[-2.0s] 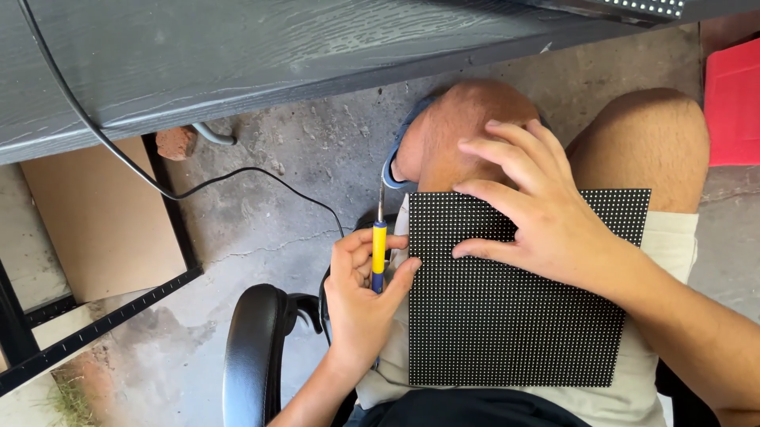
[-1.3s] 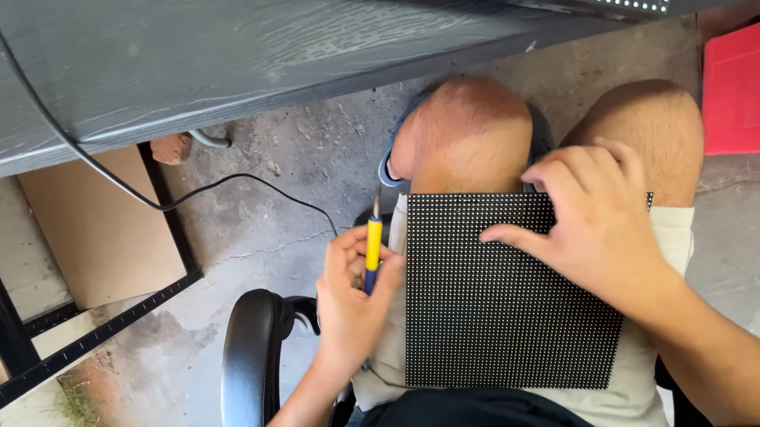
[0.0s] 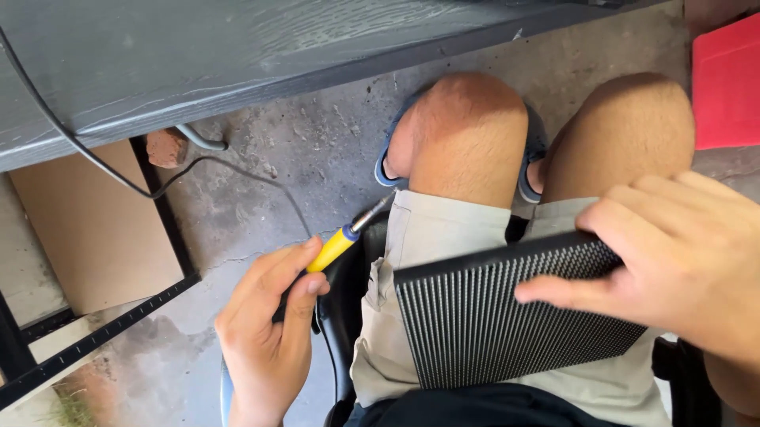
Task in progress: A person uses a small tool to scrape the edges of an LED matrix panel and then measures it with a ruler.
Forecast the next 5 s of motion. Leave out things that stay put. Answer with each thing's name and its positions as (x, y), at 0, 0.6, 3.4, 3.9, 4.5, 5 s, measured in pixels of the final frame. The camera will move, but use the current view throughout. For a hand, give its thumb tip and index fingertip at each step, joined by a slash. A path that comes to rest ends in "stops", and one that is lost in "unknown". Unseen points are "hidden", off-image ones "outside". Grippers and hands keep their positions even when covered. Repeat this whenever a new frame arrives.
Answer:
black square LED matrix panel: (528, 316) (537, 348) outside outside (638, 332) (551, 249)
yellow and blue soldering iron: (332, 249) (348, 287) hidden hidden (352, 286) (360, 243)
left hand: (311, 274)/(315, 247) (316, 312)/(326, 287) unknown
right hand: (509, 295)/(603, 241) (528, 356)/(629, 293) outside outside (623, 252)/(683, 179) (480, 216)/(529, 160)

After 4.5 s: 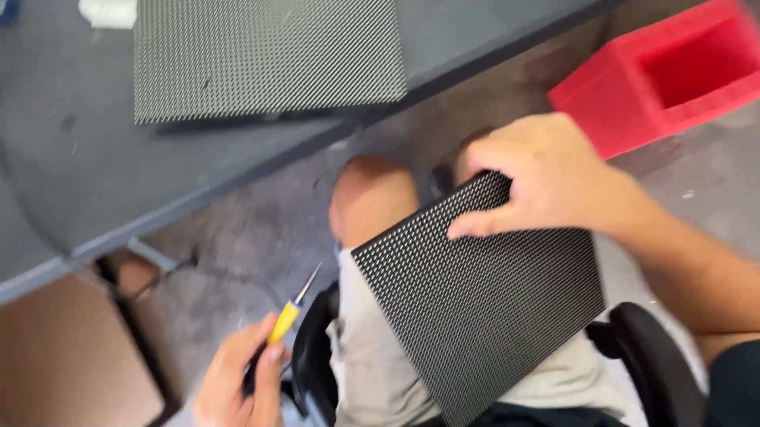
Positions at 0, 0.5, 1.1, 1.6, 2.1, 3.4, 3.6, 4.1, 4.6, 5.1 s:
black square LED matrix panel: (484, 291) (439, 258) (435, 250) (433, 249) (433, 249) (433, 250) (433, 250) (434, 249) (431, 252) (413, 254)
yellow and blue soldering iron: (284, 323) (282, 286) (313, 257) (313, 260) (317, 260) (321, 261) (322, 261) (323, 260) (307, 250) (288, 253)
left hand: (273, 345)/(273, 320) (266, 311)/(270, 290) (300, 282)/(300, 256) (302, 284)/(302, 258) (307, 285)/(305, 256) (310, 288)/(309, 260) (311, 288)/(310, 260) (310, 290)/(312, 260) (294, 274)/(294, 251) (280, 270)/(277, 250)
right hand: (452, 237)/(473, 183) (383, 248)/(408, 200) (381, 251)/(419, 204) (379, 254)/(415, 205) (377, 255)/(413, 205) (377, 255)/(414, 207) (378, 257)/(415, 207) (378, 255)/(415, 207) (378, 254)/(415, 207) (371, 250)/(353, 207)

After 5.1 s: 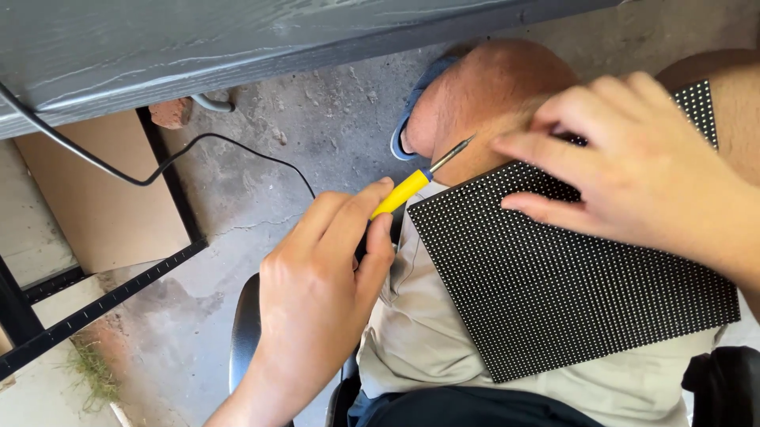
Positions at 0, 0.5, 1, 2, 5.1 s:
black square LED matrix panel: (582, 247) (578, 248) (576, 254) (592, 294) hidden
yellow and blue soldering iron: (403, 193) (396, 192) (384, 190) (357, 207) hidden
left hand: (383, 217)/(386, 182) (375, 215)/(378, 182) (357, 217)/(361, 189) (319, 278)/(314, 246) unknown
right hand: (506, 210)/(506, 136) (480, 223)/(476, 168) (479, 222)/(490, 156) (462, 242)/(451, 204) unknown

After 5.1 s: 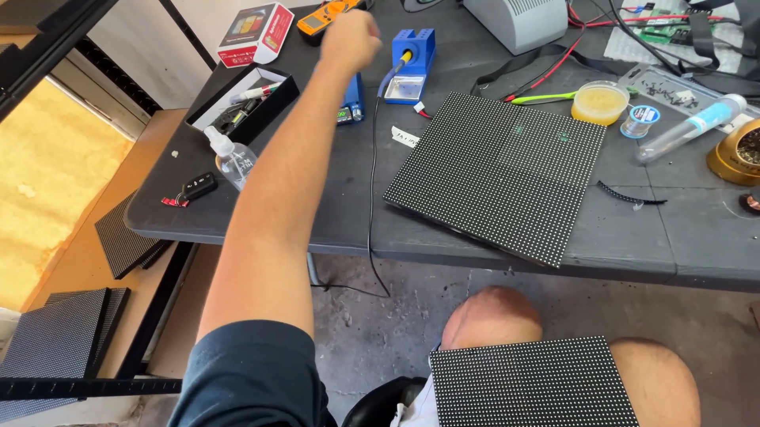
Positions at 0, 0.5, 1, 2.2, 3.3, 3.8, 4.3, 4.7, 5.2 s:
black square LED matrix panel: hidden hidden (533, 409) outside hidden hidden hidden hidden hidden
left hand: (369, 42)/(375, 38) (365, 64)/(353, 68) (343, 35)/(347, 35) outside unknown

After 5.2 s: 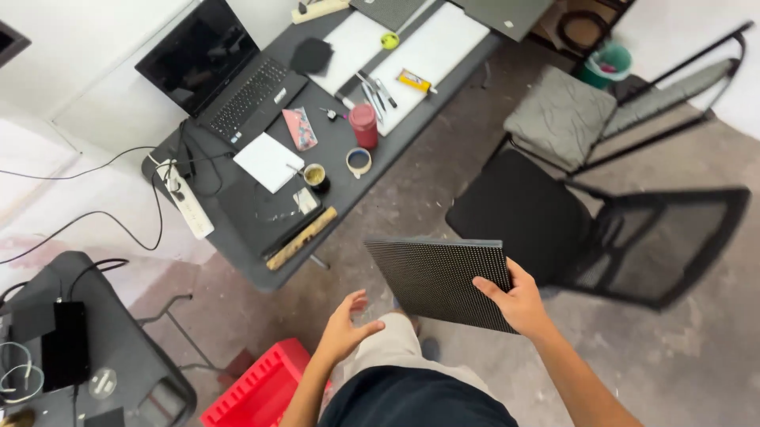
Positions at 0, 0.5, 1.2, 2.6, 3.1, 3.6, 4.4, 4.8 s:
black square LED matrix panel: (449, 282) (390, 161) (338, 224) (512, 116) (498, 138) (458, 189) (464, 168) (461, 168)
left hand: (382, 324)/(364, 292) (349, 178)/(342, 186) (331, 257)/(324, 269) (497, 143)/(487, 151) (488, 171)/(482, 179) (480, 215)/(461, 219) (439, 215)/(434, 213) (347, 209)/(344, 229)
right hand: (473, 278)/(482, 272) (420, 150)/(426, 142) (344, 203)/(340, 201) (522, 107)/(518, 113) (507, 129)/(506, 128) (441, 181)/(427, 182) (425, 175)/(436, 172) (422, 175)/(437, 167)

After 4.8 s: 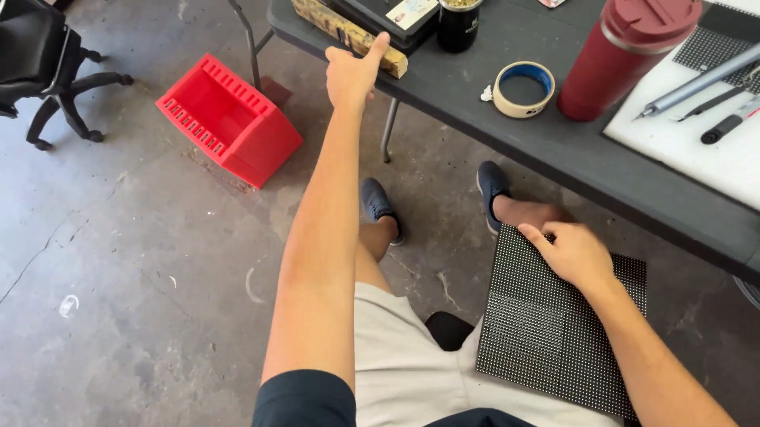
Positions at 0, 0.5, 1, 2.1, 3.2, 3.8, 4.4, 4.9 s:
black square LED matrix panel: (562, 320) (558, 316) (529, 293) (487, 258) (494, 255) (507, 250) (511, 241) (525, 240)
long wooden block with white stripe: (348, 33) (327, 81) (374, 236) (423, 320) (447, 325) (440, 323) (447, 330) (452, 336)
left hand: (382, 34)/(352, 60) (330, 109)/(341, 107) (366, 280)/(381, 251) (405, 299)/(400, 255) (433, 289)/(431, 260) (431, 290)/(426, 260) (441, 293)/(432, 258) (449, 281)/(445, 257)
right hand: (522, 223)/(553, 258) (517, 220)/(541, 251) (491, 210)/(511, 222) (459, 273)/(477, 229) (462, 324)/(469, 259) (468, 286)/(481, 250) (470, 318)/(470, 245) (475, 308)/(476, 245)

